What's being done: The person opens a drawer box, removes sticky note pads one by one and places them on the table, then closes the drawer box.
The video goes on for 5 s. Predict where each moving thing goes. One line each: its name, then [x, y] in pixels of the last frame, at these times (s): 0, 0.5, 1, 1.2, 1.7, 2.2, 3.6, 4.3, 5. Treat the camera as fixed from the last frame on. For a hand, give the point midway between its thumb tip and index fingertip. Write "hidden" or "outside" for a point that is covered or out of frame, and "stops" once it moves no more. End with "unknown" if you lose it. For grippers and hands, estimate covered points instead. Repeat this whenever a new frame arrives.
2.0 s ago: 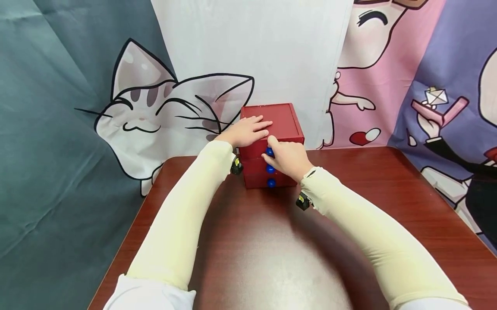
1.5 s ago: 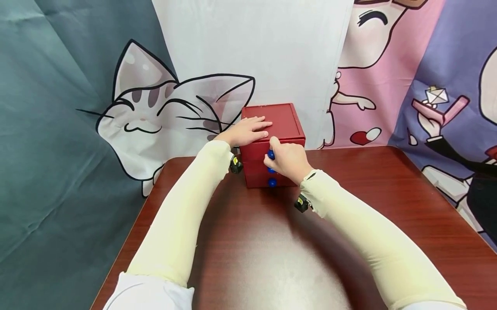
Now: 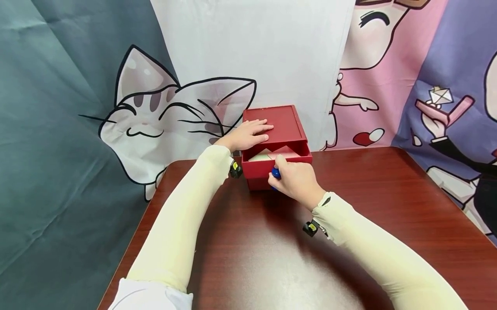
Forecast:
red drawer with blue knob: [276, 164] [277, 168] [278, 172] stops
pink sticky note pad: [284, 152] [284, 152] [284, 152] [284, 152] [284, 152] [284, 152] [271, 164] [280, 154] [304, 137]
right hand: [276, 172] [277, 176] [278, 182] [278, 184] [277, 185] [282, 154] [279, 166] [282, 151] [309, 135]

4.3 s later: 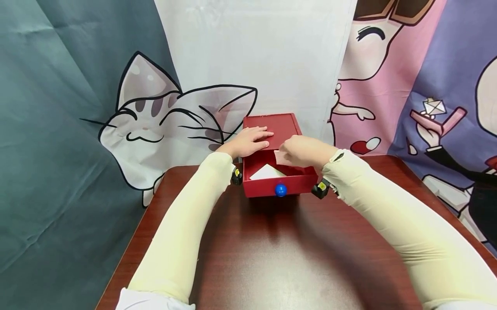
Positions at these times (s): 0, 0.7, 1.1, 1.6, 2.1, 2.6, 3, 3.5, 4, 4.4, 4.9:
pink sticky note pad: [284, 158] [308, 141] [326, 143] [331, 163] [322, 177] [319, 191] [319, 194] [319, 191] [318, 189] stops
right hand: [283, 157] [310, 141] [328, 143] [330, 163] [321, 180] [317, 193] [316, 196] [315, 194] [313, 190] [313, 187] [317, 177]

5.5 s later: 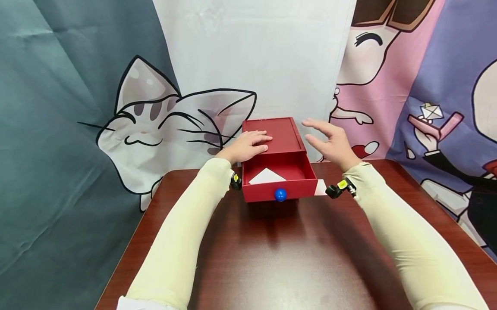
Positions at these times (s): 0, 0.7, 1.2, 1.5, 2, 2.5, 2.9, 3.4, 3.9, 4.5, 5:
pale yellow-green sticky note pad: [266, 177] [263, 177] [262, 179] [263, 178] [266, 171] [270, 167] [289, 153] [317, 136] [341, 148] [349, 169] [343, 182]
right hand: [304, 132] [261, 179] [261, 184] [262, 182] [262, 176] [268, 172] [286, 157] [318, 143] [341, 154] [350, 174] [346, 183]

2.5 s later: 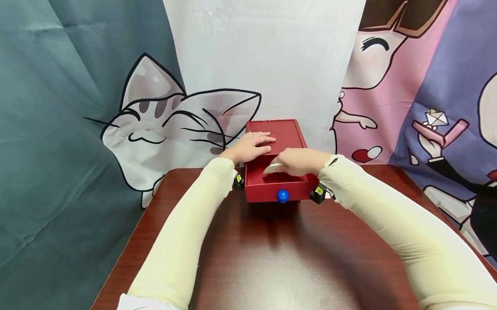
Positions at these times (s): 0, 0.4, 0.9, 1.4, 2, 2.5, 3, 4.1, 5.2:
pale yellow-green sticky note pad: [273, 168] [293, 154] [322, 138] [345, 151] [352, 172] [345, 185] [344, 189] stops
right hand: [271, 173] [290, 159] [323, 145] [345, 157] [353, 178] [348, 186] [344, 189] [343, 192] [346, 188]

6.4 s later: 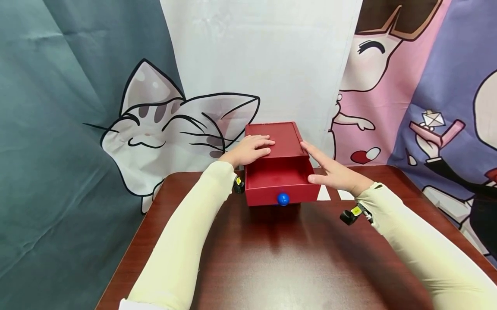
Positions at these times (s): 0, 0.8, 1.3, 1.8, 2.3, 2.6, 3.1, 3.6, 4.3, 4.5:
red drawer with blue knob: [282, 190] [281, 188] [279, 186] [280, 184] [278, 179] [278, 176] [277, 172] [277, 167] stops
right hand: [305, 161] [301, 165] [302, 163] [300, 164] [294, 163] [293, 161] [293, 160] [292, 153] stops

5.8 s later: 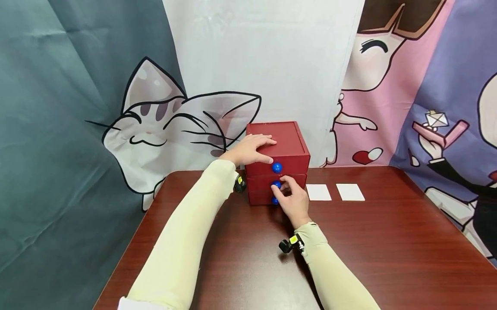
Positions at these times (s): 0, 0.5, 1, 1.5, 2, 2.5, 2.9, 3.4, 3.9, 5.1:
red drawer with blue knob: [276, 183] [276, 184] [277, 187] [278, 191] [278, 195] [279, 198] stops
right hand: [277, 184] [273, 187] [276, 191] [276, 199] [278, 203] [277, 206] [279, 211] [278, 211] [283, 185] [277, 196]

